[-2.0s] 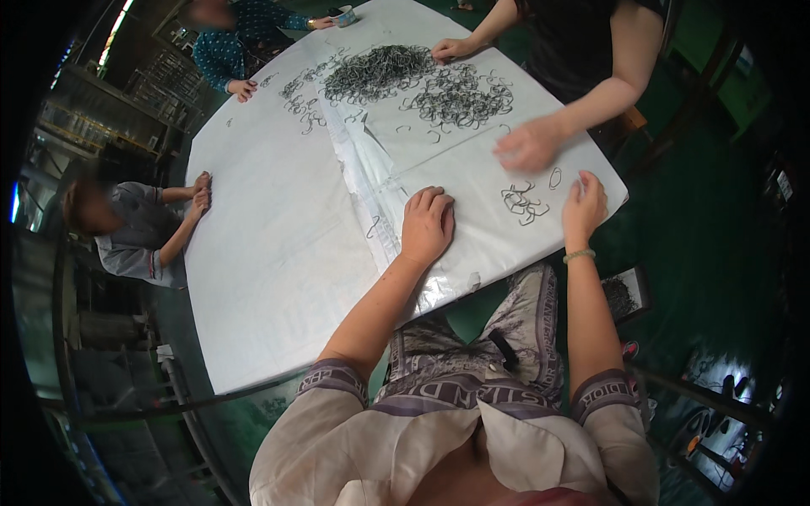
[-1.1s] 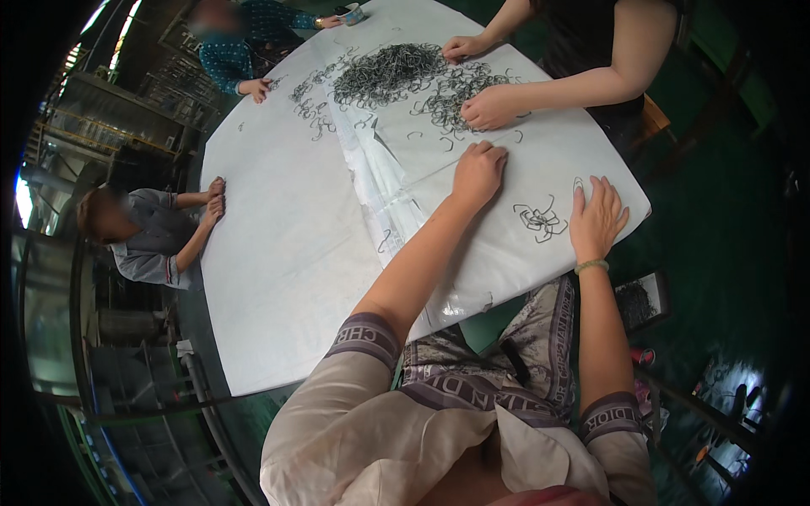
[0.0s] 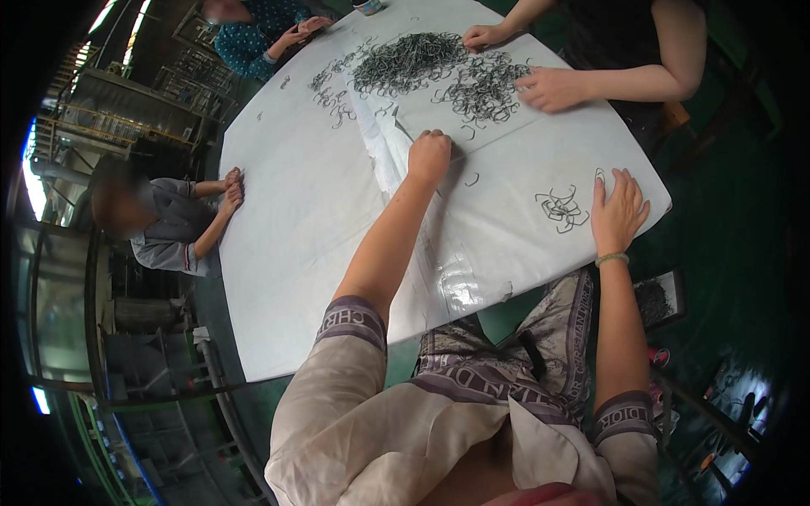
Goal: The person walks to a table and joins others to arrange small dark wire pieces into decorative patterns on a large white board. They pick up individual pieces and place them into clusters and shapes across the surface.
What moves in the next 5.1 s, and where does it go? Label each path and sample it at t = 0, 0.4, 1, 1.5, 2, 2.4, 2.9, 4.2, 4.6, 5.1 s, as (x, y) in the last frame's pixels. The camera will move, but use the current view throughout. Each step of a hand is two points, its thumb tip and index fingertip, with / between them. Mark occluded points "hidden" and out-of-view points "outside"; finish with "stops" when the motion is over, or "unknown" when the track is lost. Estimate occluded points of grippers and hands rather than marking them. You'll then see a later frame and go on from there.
dark curved wire piece: (468, 133) (468, 133) (478, 137) (483, 154) (544, 241) (544, 241) (544, 241) hidden hidden hidden
small bunch of dark wire pieces: hidden hidden hidden hidden hidden hidden hidden (480, 111) (494, 174) (503, 175)
left hand: (438, 150)/(446, 143) (475, 198)/(486, 188) (466, 149)/(476, 143) (473, 168)/(479, 162) (507, 215)/(509, 206) (529, 232)/(530, 223) (547, 223)/(550, 193) (473, 131)/(484, 110) (475, 172)/(482, 163) (495, 166)/(498, 163)

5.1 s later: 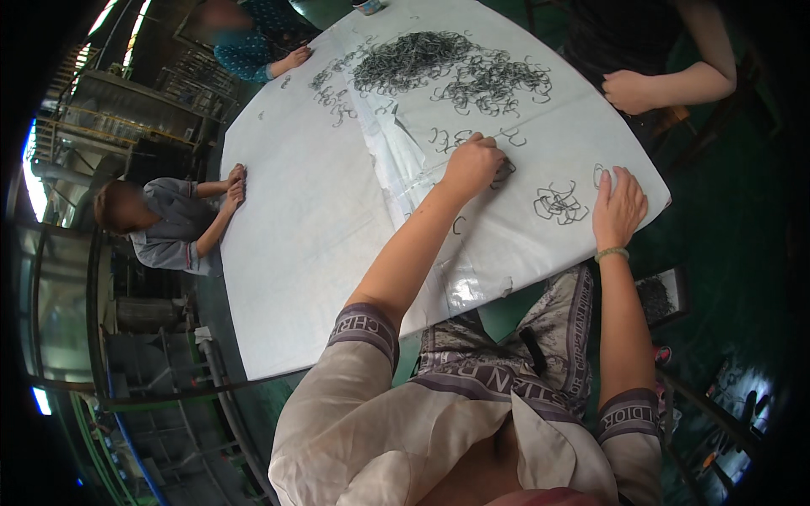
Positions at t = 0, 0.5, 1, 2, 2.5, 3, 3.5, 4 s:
small bunch of dark wire pieces: (502, 171) (504, 173) (519, 184) (494, 178) (508, 177) (487, 176) stops
left hand: (494, 161)/(497, 159) (494, 174)/(495, 172) (510, 184)/(509, 181) (481, 180)/(486, 177) (494, 180)/(492, 178) (426, 261)/(424, 257) (468, 237)/(467, 235) (438, 231)/(439, 228)

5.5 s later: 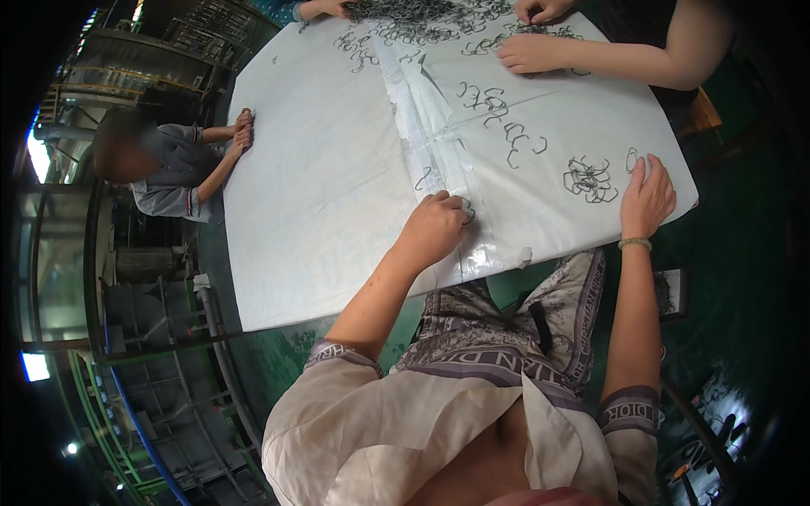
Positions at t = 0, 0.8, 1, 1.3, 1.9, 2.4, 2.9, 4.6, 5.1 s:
small bunch of dark wire pieces: (516, 139) (534, 144) (528, 141) (516, 138) (516, 138) (516, 138) hidden hidden hidden
dark curved wire piece: (468, 211) (518, 200) stops
dark curved wire piece: hidden hidden hidden (500, 159) (529, 201) stops
dark curved wire piece: hidden hidden hidden hidden (514, 161) (512, 146) (520, 178) stops
left hand: (462, 227)/(460, 226) (530, 156)/(530, 154) (526, 158)/(522, 159) (506, 165)/(511, 159) (496, 183)/(508, 168) (486, 167)/(504, 152) (488, 161)/(504, 152) (419, 182)/(418, 178) (607, 171)/(602, 166)

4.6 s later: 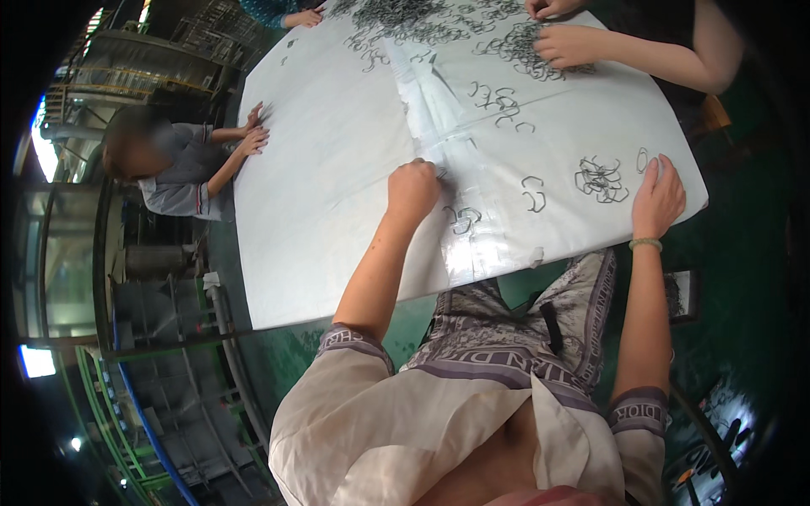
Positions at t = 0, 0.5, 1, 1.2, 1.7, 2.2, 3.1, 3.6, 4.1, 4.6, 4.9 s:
dark curved wire piece: (525, 126) (525, 126) (528, 122) (518, 142) (532, 181) (532, 181) (532, 181) (532, 181) (532, 181) (532, 181) hidden
dark curved wire piece: hidden hidden hidden hidden (500, 119) (500, 116) (482, 176) (537, 165) (455, 185) (476, 177) (524, 174)
left hand: (429, 182)/(428, 178) (617, 171)/(612, 166) (522, 123)/(527, 120) (502, 133)/(511, 129) (486, 134)/(493, 128) (487, 130)/(482, 128) (484, 171)/(480, 173) (528, 171)/(522, 171) (452, 183)/(447, 186) (469, 188)/(464, 184) (521, 192)/(521, 186)
right hand: (654, 163)/(664, 157) (668, 176)/(683, 171) (661, 170)/(678, 166) stops

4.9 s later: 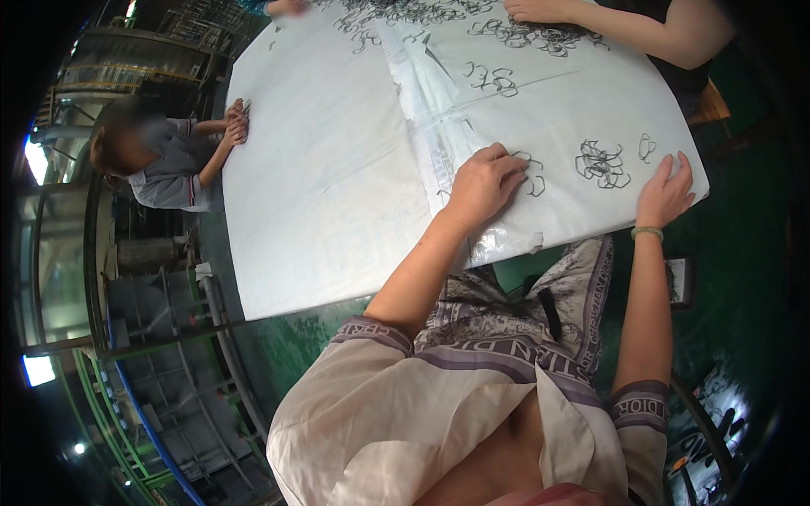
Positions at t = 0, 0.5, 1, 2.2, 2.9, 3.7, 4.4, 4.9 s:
left hand: (520, 175)/(520, 169) (504, 155)/(503, 153) (480, 158)/(482, 154) (499, 166)/(504, 159) (478, 116)/(487, 111) (474, 136)/(485, 130) (486, 145)/(481, 140) (475, 134)/(471, 126)

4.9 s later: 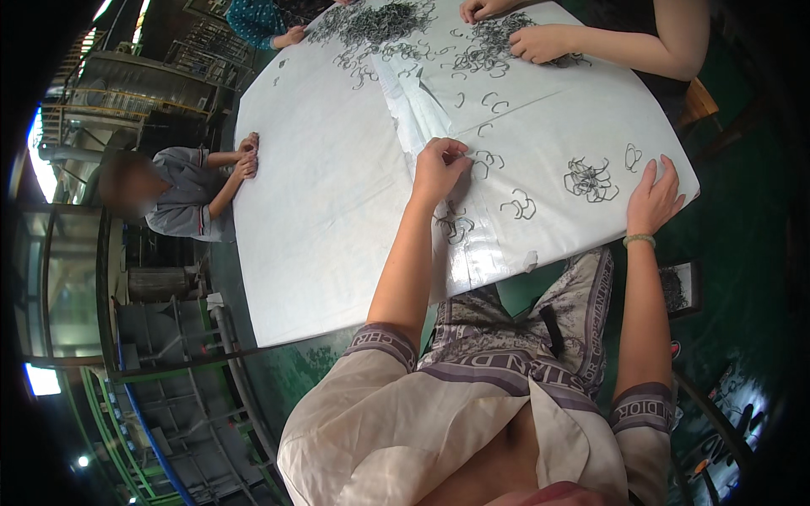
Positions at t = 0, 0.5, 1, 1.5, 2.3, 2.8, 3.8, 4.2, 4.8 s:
dark curved wire piece: (497, 161) (497, 161) (494, 153) (518, 184) stops
dark curved wire piece: (500, 106) (500, 106) (500, 106) (500, 106) (500, 106) (500, 106) (500, 106) (500, 153) (445, 187)
left hand: (469, 162)/(465, 155) (479, 153)/(477, 153) (480, 156)/(476, 150) (486, 184)/(493, 175) (471, 152)/(474, 147) (470, 211)/(469, 196) (470, 146)/(476, 136) (491, 160)/(496, 148) (453, 209)/(453, 202)

